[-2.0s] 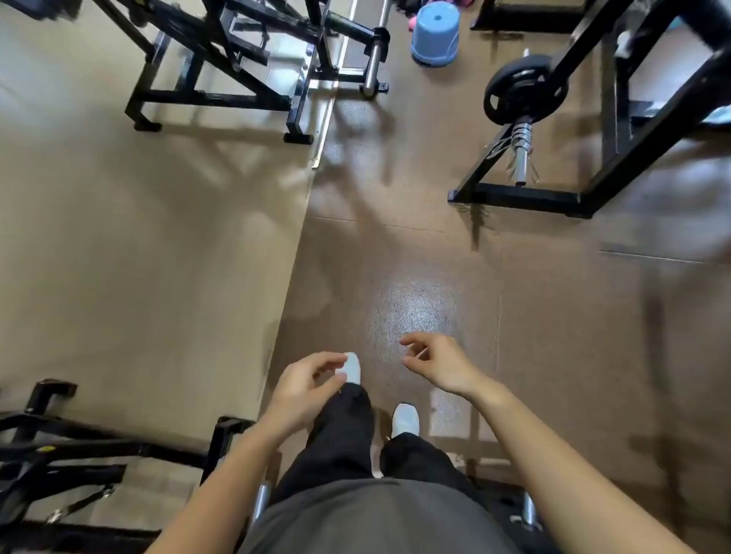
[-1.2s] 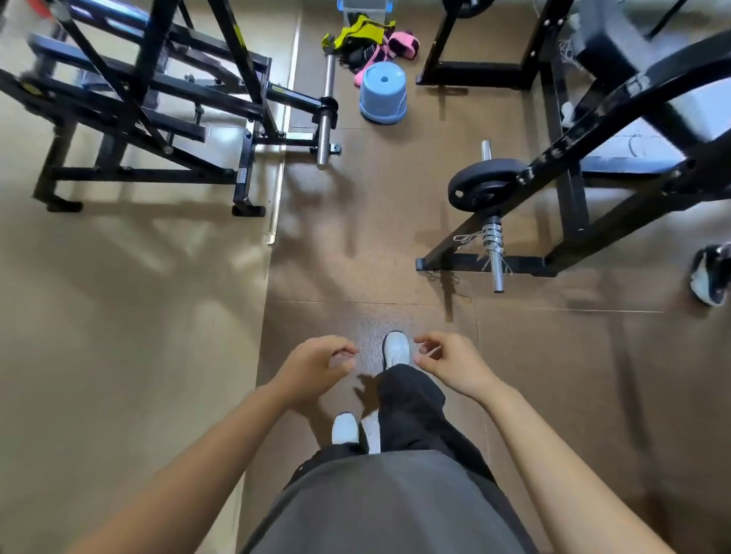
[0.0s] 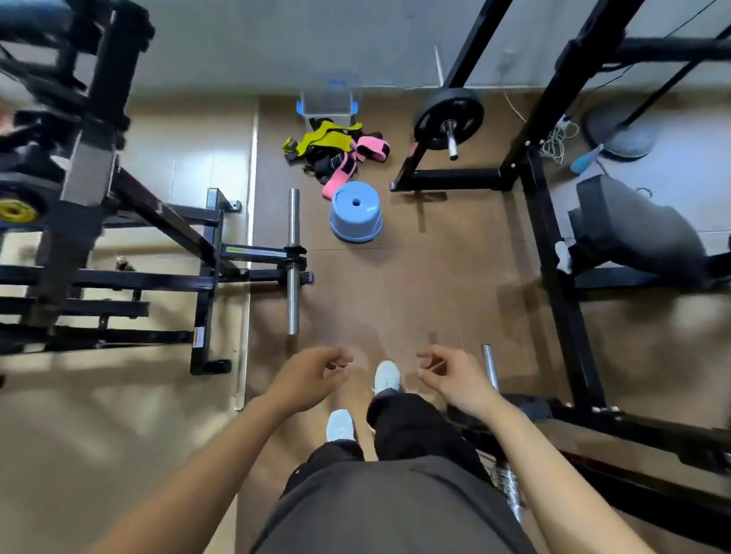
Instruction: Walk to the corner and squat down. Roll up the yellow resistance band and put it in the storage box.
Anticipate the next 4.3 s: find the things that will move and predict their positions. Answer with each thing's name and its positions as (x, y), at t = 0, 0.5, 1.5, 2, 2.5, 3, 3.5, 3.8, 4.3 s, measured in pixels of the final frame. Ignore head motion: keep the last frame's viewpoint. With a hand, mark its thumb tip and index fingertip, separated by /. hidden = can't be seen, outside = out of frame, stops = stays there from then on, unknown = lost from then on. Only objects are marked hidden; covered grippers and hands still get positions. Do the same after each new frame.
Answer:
yellow band with black velcro: (324, 131) (324, 131) (324, 131) (324, 131) (324, 131) (324, 131) (316, 138) (318, 132) (318, 103)
left hand: (347, 370)/(350, 362) (375, 241)/(373, 244) (364, 57)/(363, 52) (321, 32)/(323, 31) (293, 29)/(295, 30) (316, 95)/(316, 96) (310, 140)/(305, 140) (310, 132)/(307, 135) (313, 93)/(313, 94)
right hand: (419, 372)/(415, 356) (433, 239)/(430, 232) (396, 57)/(391, 58) (356, 18)/(353, 19) (347, 4)/(344, 3) (331, 92)/(331, 93) (324, 136)/(324, 133) (333, 133)/(334, 128) (322, 96)/(324, 96)

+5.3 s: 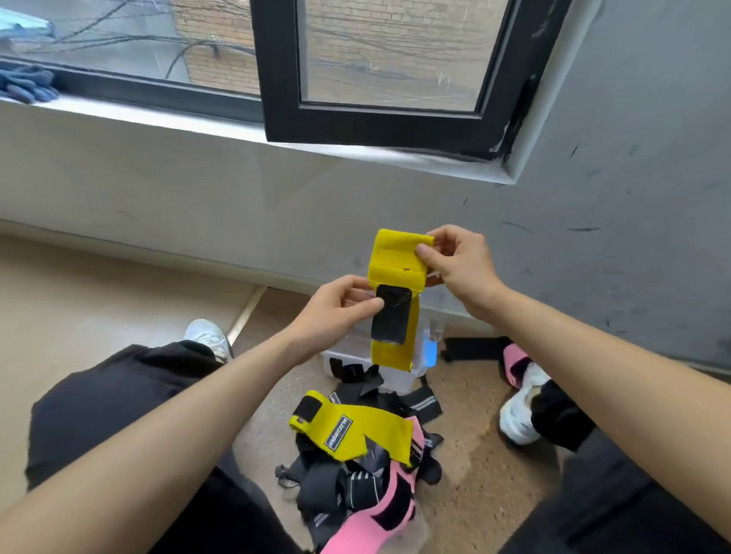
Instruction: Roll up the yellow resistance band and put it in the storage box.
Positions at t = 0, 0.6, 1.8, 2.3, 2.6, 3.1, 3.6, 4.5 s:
yellow band with black velcro: (396, 291) (419, 329) (438, 405) (429, 381) (408, 377) (453, 383) (418, 381) (410, 368)
yellow band with black velcro: (348, 430) (348, 430) (363, 432) (350, 367) (349, 352) (368, 346) (357, 367) (374, 338)
left hand: (377, 305)/(378, 290) (398, 300)/(408, 288) (327, 439)/(334, 407) (360, 352)/(357, 354) (372, 331)/(375, 332) (363, 336)/(352, 341) (376, 349)/(376, 350) (374, 324)/(371, 319)
right hand: (419, 248)/(421, 247) (430, 298)/(428, 294) (427, 359)/(426, 358) (413, 342)/(416, 341) (393, 340)/(393, 342) (443, 335)/(444, 337) (402, 355)/(401, 352) (409, 326)/(402, 324)

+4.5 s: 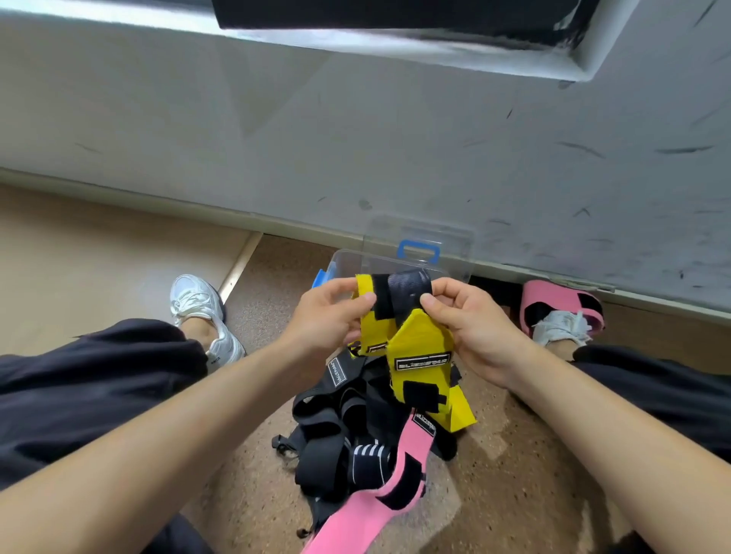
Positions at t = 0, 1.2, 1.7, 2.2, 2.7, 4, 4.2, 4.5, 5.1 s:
yellow band with black velcro: (420, 356) (390, 354) (381, 359) (390, 358) (421, 351) (464, 359) (464, 365) (472, 347) (485, 332)
yellow band with black velcro: (372, 314) (365, 290) (353, 289) (367, 288) (391, 305) (432, 261) (451, 255) (474, 209) (506, 215)
left hand: (372, 297)/(369, 288) (390, 296)/(369, 281) (371, 284)/(360, 291) (384, 299)/(370, 291) (382, 286)/(356, 297) (420, 235)/(422, 237) (413, 248)/(418, 229) (416, 237)/(419, 221) (461, 205)/(445, 186)
right hand: (420, 301)/(411, 297) (403, 301)/(415, 292) (393, 313)/(390, 290) (407, 306)/(399, 281) (421, 284)/(413, 274) (420, 289)/(431, 250) (457, 256)/(453, 255) (479, 202)/(471, 235) (489, 217)/(489, 205)

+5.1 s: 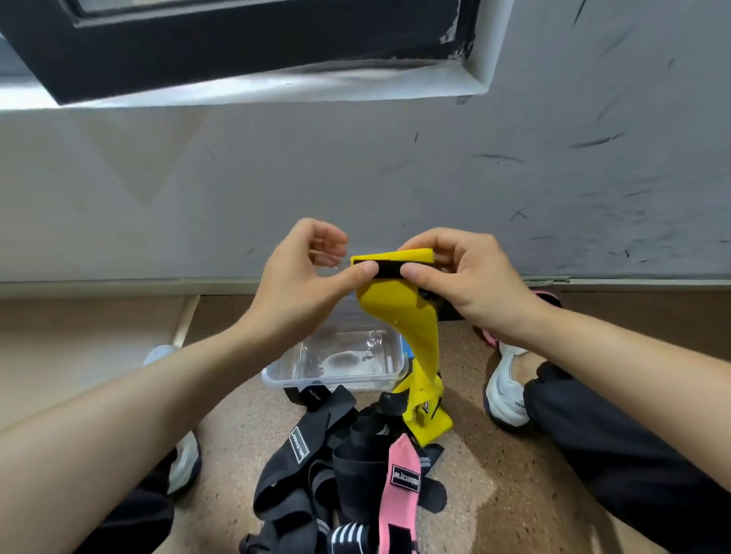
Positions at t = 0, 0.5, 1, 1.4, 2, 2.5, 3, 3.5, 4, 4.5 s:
yellow band with black velcro: (425, 409) (445, 417) (425, 403) (429, 418) (426, 418) (422, 421) (429, 423) (424, 428) (426, 432) (430, 434)
yellow band with black velcro: (400, 297) (427, 280) (413, 283) (402, 303) (407, 292) (391, 302) (403, 293) (394, 309) (404, 306) (396, 308)
left hand: (369, 264)/(348, 245) (421, 238)/(422, 223) (407, 253)/(403, 249) (391, 269)/(395, 259) (394, 272)/(401, 259) (380, 270)/(382, 258) (396, 279)/(390, 264) (391, 278)/(388, 258) (395, 286)/(392, 245) (385, 263)/(395, 254)
right hand: (405, 269)/(402, 256) (445, 230)/(435, 221) (432, 252)/(423, 237) (419, 281)/(410, 253) (420, 273)/(413, 256) (412, 286)/(404, 247) (420, 274)/(409, 261) (414, 271)/(405, 241) (422, 277)/(412, 263) (414, 283)/(411, 249)

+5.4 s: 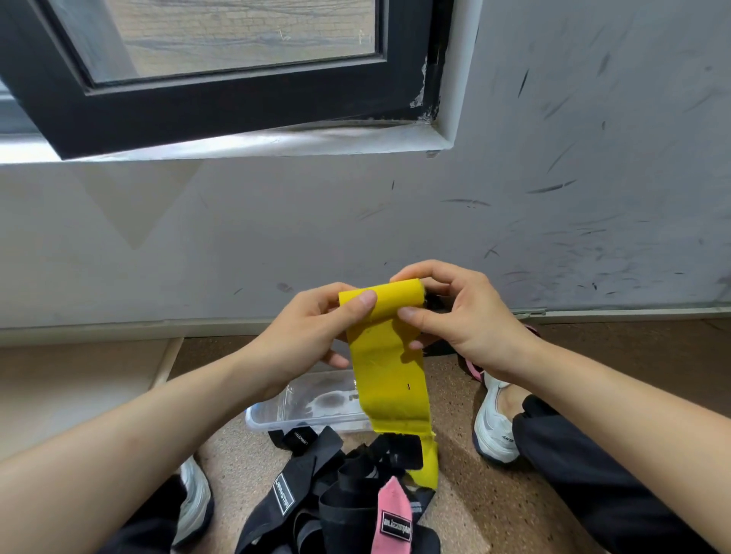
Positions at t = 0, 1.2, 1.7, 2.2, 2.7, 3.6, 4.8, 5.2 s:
yellow band with black velcro: (425, 463) (410, 448) (409, 459) (398, 460) (375, 302) (376, 331) (391, 376) (388, 364)
yellow band with black velcro: (385, 337) (385, 340) (384, 342) (383, 356) (377, 373) (377, 384) (381, 319) (380, 322)
left hand: (369, 296)/(378, 307) (380, 300)/(386, 306) (377, 324)/(375, 287) (380, 324)/(382, 301) (383, 318)/(377, 292) (380, 310)/(380, 301) (373, 293)/(389, 294) (373, 312)/(377, 285)
right hand: (401, 312)/(395, 286) (400, 326)/(400, 294) (408, 290)/(391, 304) (402, 316)/(393, 297) (392, 312)/(381, 295) (399, 338)/(392, 287) (407, 330)/(400, 278) (403, 293)/(388, 284)

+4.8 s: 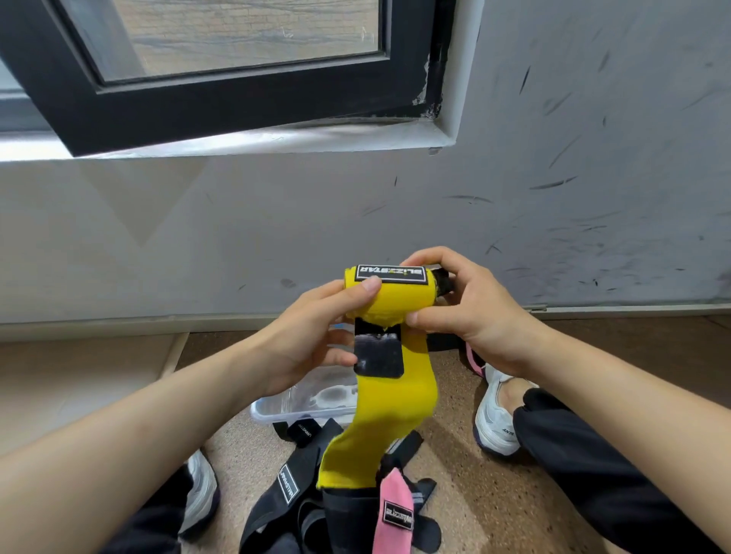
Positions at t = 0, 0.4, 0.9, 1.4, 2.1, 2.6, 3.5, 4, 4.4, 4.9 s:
yellow band with black velcro: (394, 366) (391, 353) (389, 343) (378, 349) (382, 341) (382, 329) (373, 332) (384, 326) (378, 327) (382, 315)
left hand: (377, 285)/(392, 287) (376, 303)/(380, 278) (377, 324)/(387, 297) (392, 313)/(378, 282) (380, 289)/(386, 290) (382, 316)/(374, 271) (375, 294)/(380, 289) (387, 311)/(380, 269) (369, 289)/(373, 315) (381, 325)/(367, 275)
right hand: (409, 322)/(403, 271) (406, 285)/(391, 277) (401, 302)/(397, 276) (396, 300)/(384, 290) (401, 323)/(396, 275) (405, 281)/(383, 291) (392, 318)/(391, 276) (413, 287)/(393, 290) (402, 323)/(393, 285) (410, 292)/(392, 301)

